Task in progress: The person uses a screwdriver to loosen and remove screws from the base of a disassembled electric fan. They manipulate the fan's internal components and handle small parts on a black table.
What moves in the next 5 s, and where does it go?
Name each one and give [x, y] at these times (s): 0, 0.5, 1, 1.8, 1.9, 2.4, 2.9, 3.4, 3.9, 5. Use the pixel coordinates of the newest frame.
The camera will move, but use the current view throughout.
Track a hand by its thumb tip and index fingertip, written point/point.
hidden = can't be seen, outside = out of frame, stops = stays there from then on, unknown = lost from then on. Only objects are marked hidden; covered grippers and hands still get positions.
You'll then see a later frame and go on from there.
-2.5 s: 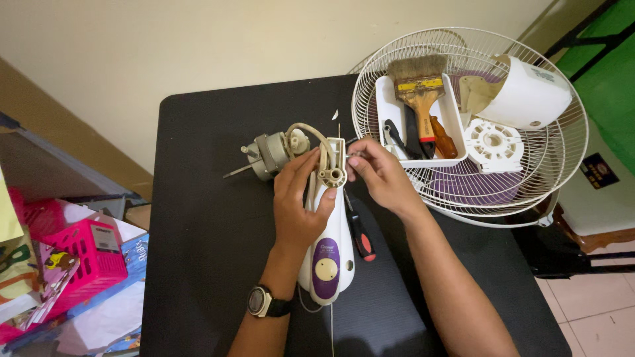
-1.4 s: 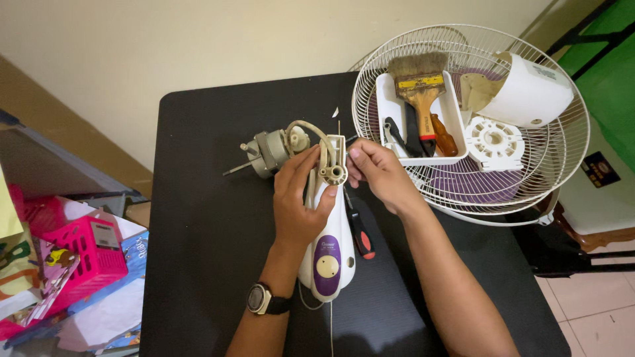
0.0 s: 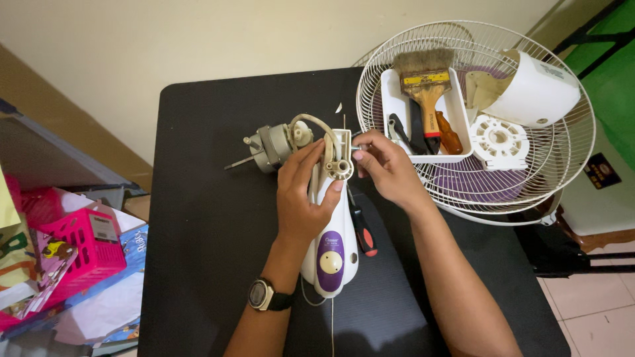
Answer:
left hand: [340, 181]/[320, 145] [340, 182]/[321, 145] [341, 181]/[321, 146] [340, 179]/[321, 145] [342, 181]/[322, 146] [340, 179]/[321, 145] [339, 179]/[321, 147] [340, 183]/[319, 139] [348, 177]/[342, 141] [346, 176]/[344, 143]

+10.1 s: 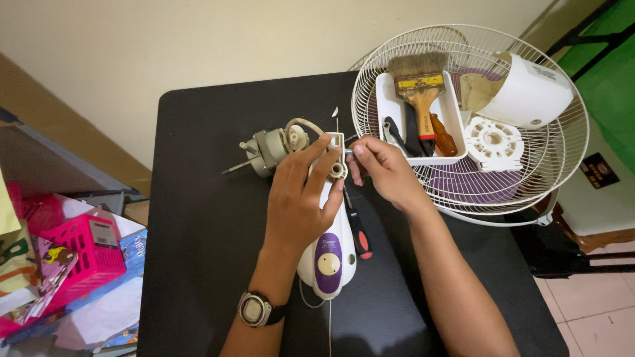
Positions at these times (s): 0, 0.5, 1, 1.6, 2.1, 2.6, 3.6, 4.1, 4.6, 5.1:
white and purple fan base: [329, 222] [329, 222] [328, 221] [330, 221] [330, 221] [343, 222] [341, 194] [341, 194] [341, 194] [328, 215]
silver metal bolt: [349, 151] [351, 150] [347, 150] [352, 149] [355, 150] [392, 144] [411, 136] hidden hidden hidden
left hand: [339, 180]/[335, 149] [338, 180]/[336, 147] [339, 179]/[336, 146] [339, 179]/[337, 147] [340, 178]/[337, 145] [363, 184]/[369, 155] [409, 179]/[401, 154] [411, 180]/[400, 154] [409, 192]/[406, 173] [337, 201]/[338, 187]
right hand: [353, 146]/[348, 160] [352, 157]/[354, 145] [354, 151]/[347, 155] [351, 155]/[346, 148] [360, 155]/[358, 148] [400, 141]/[396, 131] [417, 136]/[413, 128] [419, 132]/[413, 119] [417, 135]/[415, 126] [365, 161]/[359, 127]

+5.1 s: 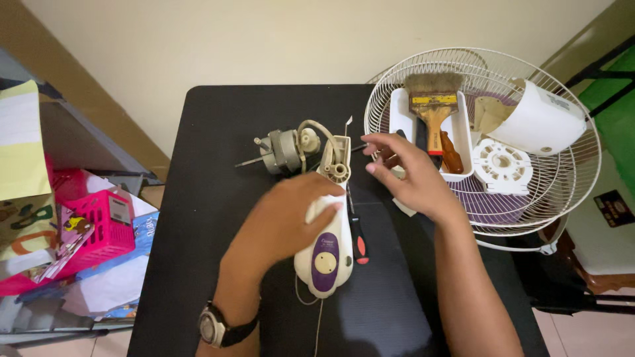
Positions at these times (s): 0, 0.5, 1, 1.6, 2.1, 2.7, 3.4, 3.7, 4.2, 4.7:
left hand: [336, 207]/[338, 194] [330, 191]/[315, 146] [345, 191]/[329, 144] [344, 187]/[325, 154] [342, 182]/[324, 150] [346, 168]/[328, 142] [348, 190]/[333, 149] [343, 187]/[330, 147] [325, 172]/[323, 148] [248, 162]/[277, 150]
right hand: [368, 170]/[364, 136] [336, 193]/[340, 133] [343, 186]/[338, 133] [336, 188]/[339, 129] [334, 187]/[342, 123] [336, 188]/[340, 131] [339, 188]/[341, 131] [341, 188]/[344, 129] [343, 178]/[348, 124] [298, 176]/[283, 124]

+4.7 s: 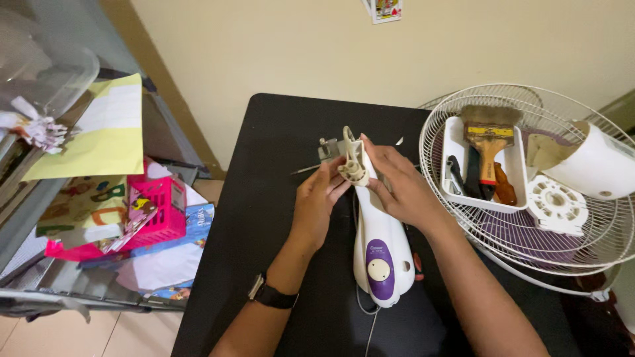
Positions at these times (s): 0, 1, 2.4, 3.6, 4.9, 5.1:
white and purple fan base: [378, 228] [381, 231] [372, 226] [379, 215] stops
left hand: [322, 164]/[345, 158] [306, 163]/[337, 156] [325, 165]/[357, 154] [427, 205]/[436, 188] [439, 198]/[456, 181] [439, 198]/[458, 183]
right hand: [366, 184]/[363, 135] [366, 187]/[372, 158] [386, 185]/[401, 149] [483, 193]/[483, 180] [470, 194]/[468, 188] [475, 195]/[477, 190]

